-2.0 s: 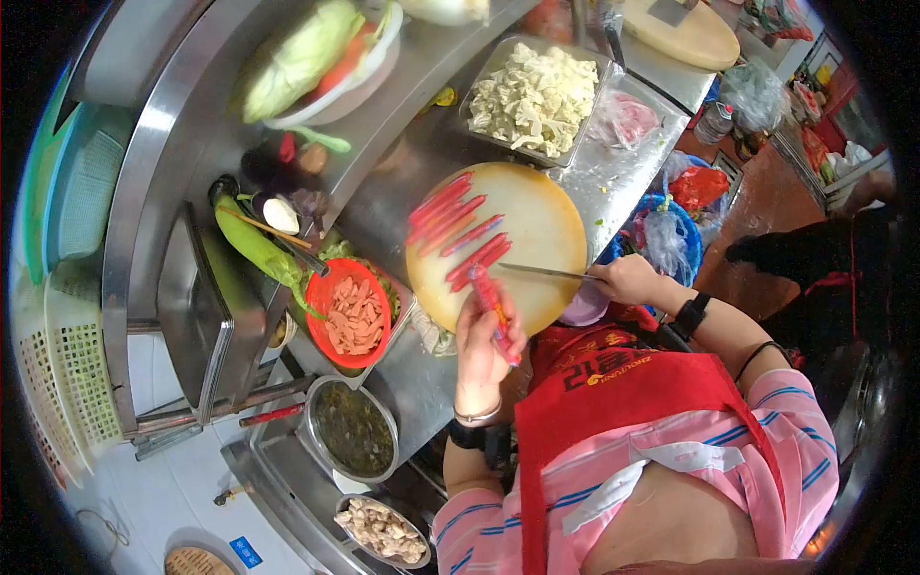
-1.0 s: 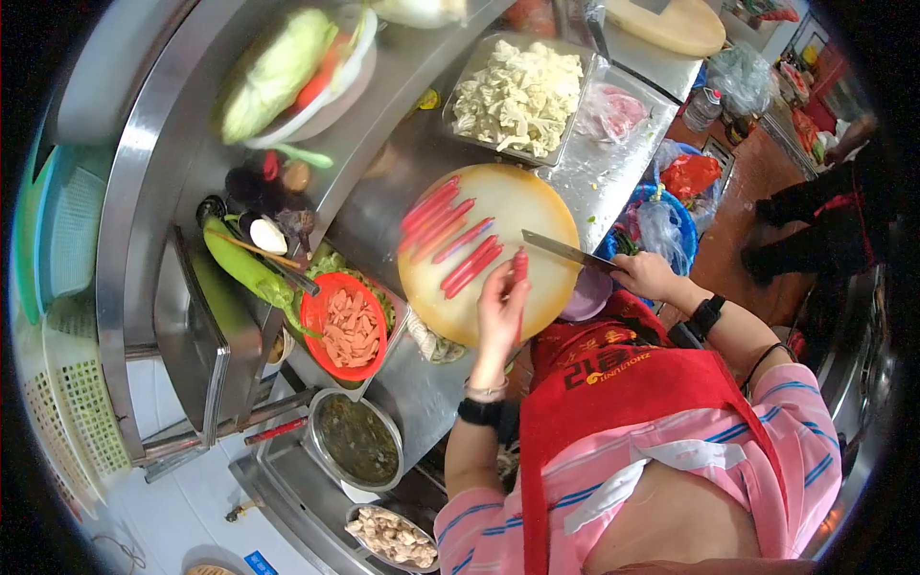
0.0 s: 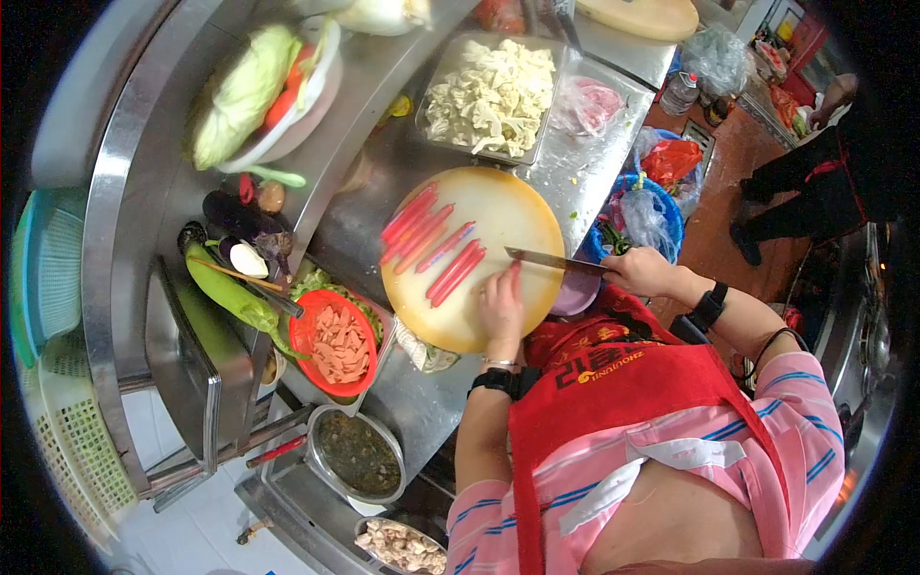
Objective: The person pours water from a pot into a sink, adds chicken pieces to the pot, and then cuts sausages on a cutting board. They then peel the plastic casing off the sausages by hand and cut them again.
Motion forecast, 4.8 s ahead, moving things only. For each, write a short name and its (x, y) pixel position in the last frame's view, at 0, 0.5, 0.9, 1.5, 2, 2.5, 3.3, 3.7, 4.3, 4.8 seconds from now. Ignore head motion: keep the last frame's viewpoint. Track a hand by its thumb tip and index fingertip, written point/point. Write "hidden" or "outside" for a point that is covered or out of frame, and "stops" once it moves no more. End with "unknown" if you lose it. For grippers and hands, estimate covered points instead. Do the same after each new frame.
cleaver with dark handle: (561, 262) (543, 262) (540, 232) (496, 206) stops
ham sausage stick: (512, 280) (517, 282) (506, 286) (504, 350) (620, 349) (583, 313) (667, 291) (599, 284) (622, 298) (587, 312)
red plastic sausage casing: hidden hidden hidden hidden hidden hidden hidden hidden (549, 259) (530, 248)
left hand: (518, 280)/(510, 273) (518, 280)/(512, 274) (508, 282)/(503, 275) (484, 306)/(493, 289) (543, 293)/(548, 285) (462, 245)/(480, 244) (499, 230)/(495, 212) (482, 226)/(490, 220) (486, 234)/(503, 221) (517, 265)/(503, 247)
right hand: (610, 279)/(609, 270) (589, 282)/(589, 270) (583, 265)/(580, 248) (510, 255)/(504, 253) (563, 289)/(565, 268) (585, 356)/(588, 340) (571, 272)/(558, 249) (552, 281)/(549, 250) (579, 249)/(558, 245) (567, 261)/(557, 263)

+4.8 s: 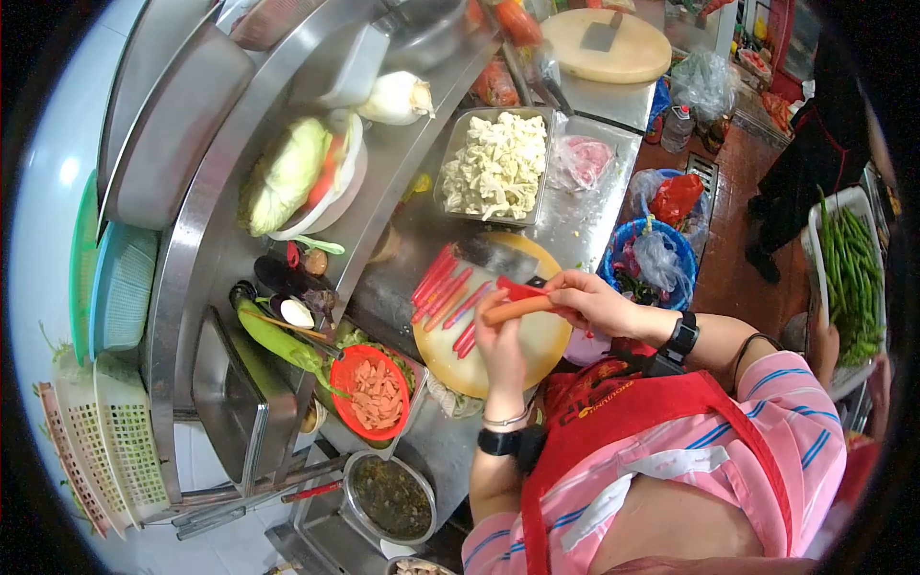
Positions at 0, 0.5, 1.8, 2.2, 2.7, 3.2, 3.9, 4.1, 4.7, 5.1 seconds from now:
cleaver with dark handle: (506, 263) (506, 263) (530, 268) (547, 274) (543, 276) (543, 277) (567, 290) (567, 300) (569, 301) (556, 301)
ham sausage stick: (520, 308) (545, 336) (484, 343) stops
ham sausage stick: (471, 341) (471, 341) (496, 329) (470, 319) (487, 354) (493, 363) (525, 320) stops
red plastic sausage casing: (523, 290) (550, 291) hidden hidden hidden hidden hidden hidden hidden hidden
left hand: (516, 307)/(504, 293) (544, 349)/(536, 335) (497, 347)/(483, 334) (471, 328)/(464, 318) (472, 353)/(495, 332) (466, 361)/(502, 333) (530, 325)/(520, 316) stops
right hand: (554, 297)/(548, 301) (568, 297)/(569, 307) (584, 302)/(577, 284) (591, 304)/(595, 292) (591, 305)/(595, 293) (591, 306)/(595, 292) (619, 311)/(616, 298) (621, 318)/(617, 305) (620, 320)/(620, 306) (602, 322)/(602, 309)

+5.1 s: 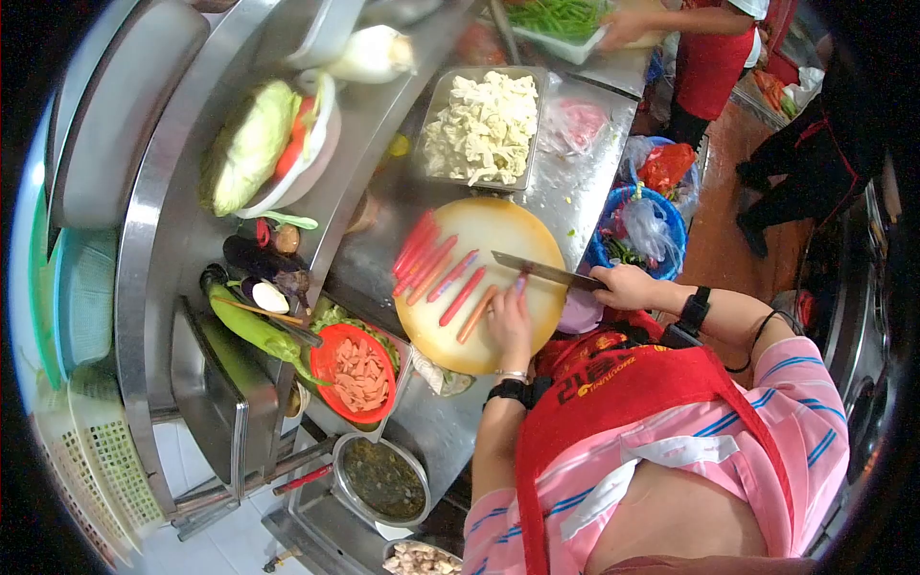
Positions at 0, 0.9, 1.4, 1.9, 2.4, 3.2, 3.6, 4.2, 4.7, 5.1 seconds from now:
cleaver with dark handle: (549, 273) (505, 237) stops
ham sausage stick: (519, 293) (512, 341) (519, 334) (475, 306) (496, 303) (520, 297) (551, 285) (569, 247) (606, 246) (634, 235)
short piece of sausage: hidden hidden hidden hidden hidden hidden hidden hidden (509, 272) (469, 317)
red plastic sausage casing: hidden hidden hidden hidden hidden hidden (554, 273) (577, 245) (607, 230) (632, 213)
left hand: (523, 298)/(515, 286) (496, 328)/(505, 312) (505, 309)/(518, 302) (447, 310)/(441, 287) (468, 314)/(469, 301) (488, 288)/(499, 277) (543, 264)/(534, 256) (550, 251)/(544, 235) (491, 276)/(495, 267) (462, 310)/(459, 311)
right hand: (599, 296)/(599, 282) (513, 304)/(515, 295) (536, 322)/(539, 310) (538, 313)/(525, 298) (529, 330)/(523, 305) (565, 309)/(548, 311) (590, 299)/(574, 302) (594, 263)/(582, 244) (615, 222)/(606, 222) (633, 209)/(627, 200)

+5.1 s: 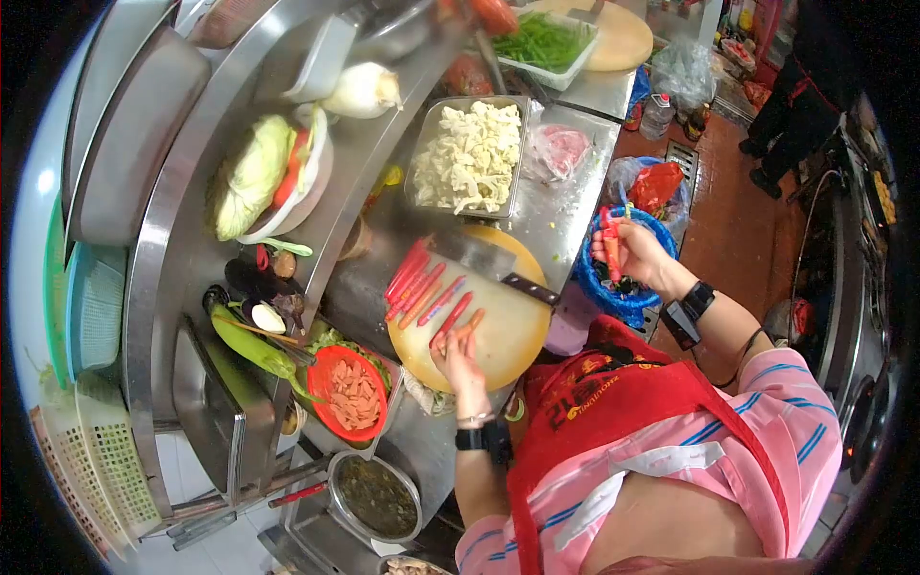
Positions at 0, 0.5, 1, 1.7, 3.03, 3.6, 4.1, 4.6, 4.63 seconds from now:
ham sausage stick: (612, 256) (554, 288) (500, 296) (513, 297) (477, 314) (472, 344) stops
red plastic sausage casing: (609, 234) (547, 259) (495, 275) (504, 277) (522, 288) (626, 213) (645, 247) stops
left hand: (448, 332)/(445, 333) (442, 332)/(423, 337) (526, 307)/(503, 294) (536, 312)/(523, 291) (452, 324)/(456, 310) (462, 351)/(475, 342) (466, 343)/(479, 342) (445, 333)/(438, 323) (445, 332)/(438, 322)
right hand: (610, 230)/(605, 223) (547, 243)/(537, 242) (491, 267)/(489, 268) (503, 270)/(502, 272) (549, 272)/(543, 265) (644, 213)/(645, 209) (590, 236)/(589, 232) (539, 291)/(528, 262) (542, 290)/(531, 260)

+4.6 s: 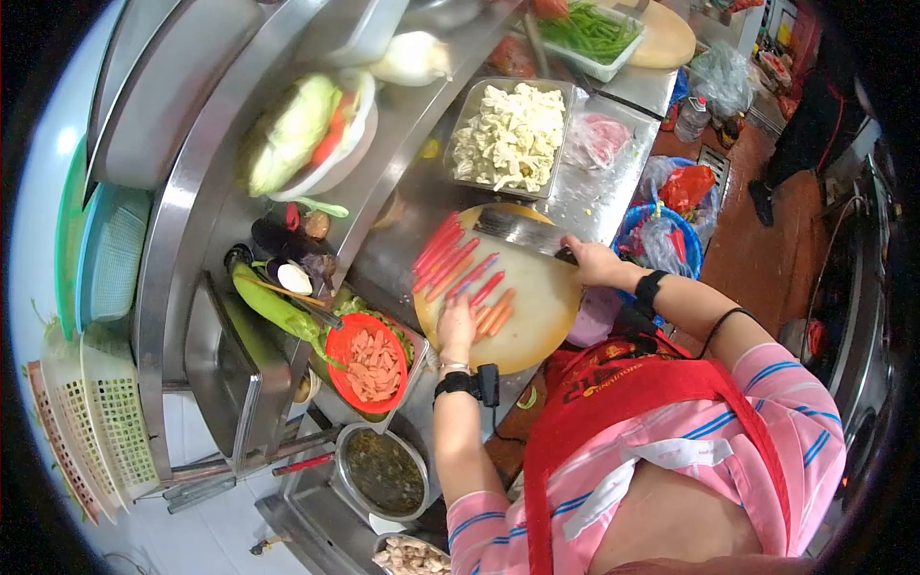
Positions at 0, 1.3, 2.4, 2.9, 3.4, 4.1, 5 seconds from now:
cleaver with dark handle: (532, 237) (543, 250) (578, 272) (560, 272) (556, 270) (525, 240) (525, 240)
ham sausage stick: (484, 293) (485, 312) (536, 301) (537, 300) (534, 298) (526, 336) (464, 305)
left hand: (473, 309)/(467, 298) (471, 333)/(498, 294) (539, 308)/(531, 296) (539, 311)/(532, 297) (535, 310)/(527, 296) (516, 328)/(520, 315) (442, 297)/(461, 287)
right hand: (575, 274)/(567, 244) (584, 273)/(592, 266) (623, 293)/(625, 284) (601, 295)/(604, 286) (589, 290)/(592, 282) (527, 287)/(524, 280) (582, 338)/(583, 328)

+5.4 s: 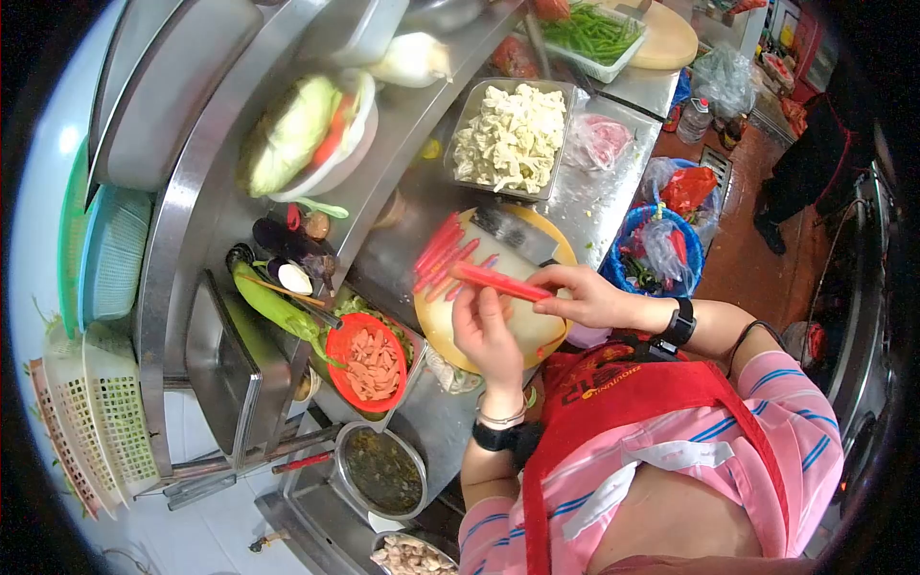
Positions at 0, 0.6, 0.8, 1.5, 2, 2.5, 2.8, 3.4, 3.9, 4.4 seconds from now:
cleaver with dark handle: (525, 241) (525, 241) (525, 241) (525, 241) (525, 241) (525, 238) (538, 230) (546, 243) (562, 247) (582, 266)
ham sausage stick: (503, 283) (503, 283) (506, 289) (543, 295) (469, 297) stops
ham sausage stick: (482, 267) (482, 267) (482, 267) (482, 267) (482, 267) (482, 267) (477, 267) (464, 270) (528, 285) (544, 291)
red plastic sausage casing: hidden hidden (535, 301) (564, 266) (659, 202) (644, 267) (644, 267) (644, 267) hidden hidden
left hand: (484, 292)/(475, 272) (478, 285)/(480, 277) (482, 283)/(493, 272) (546, 301)/(542, 287) (448, 309)/(457, 306) (463, 288)/(458, 281) (469, 287)/(464, 275) (470, 281)/(481, 274) (535, 300)/(523, 285) (538, 308)/(536, 293)
right hand: (538, 312)/(527, 290) (541, 314)/(535, 287) (557, 295)/(537, 299) (564, 282)/(562, 295) (673, 207)/(660, 224) (567, 295)/(555, 268) (585, 283)/(576, 259) (587, 282)/(590, 269) (604, 277)/(604, 266) (628, 295)/(626, 287)

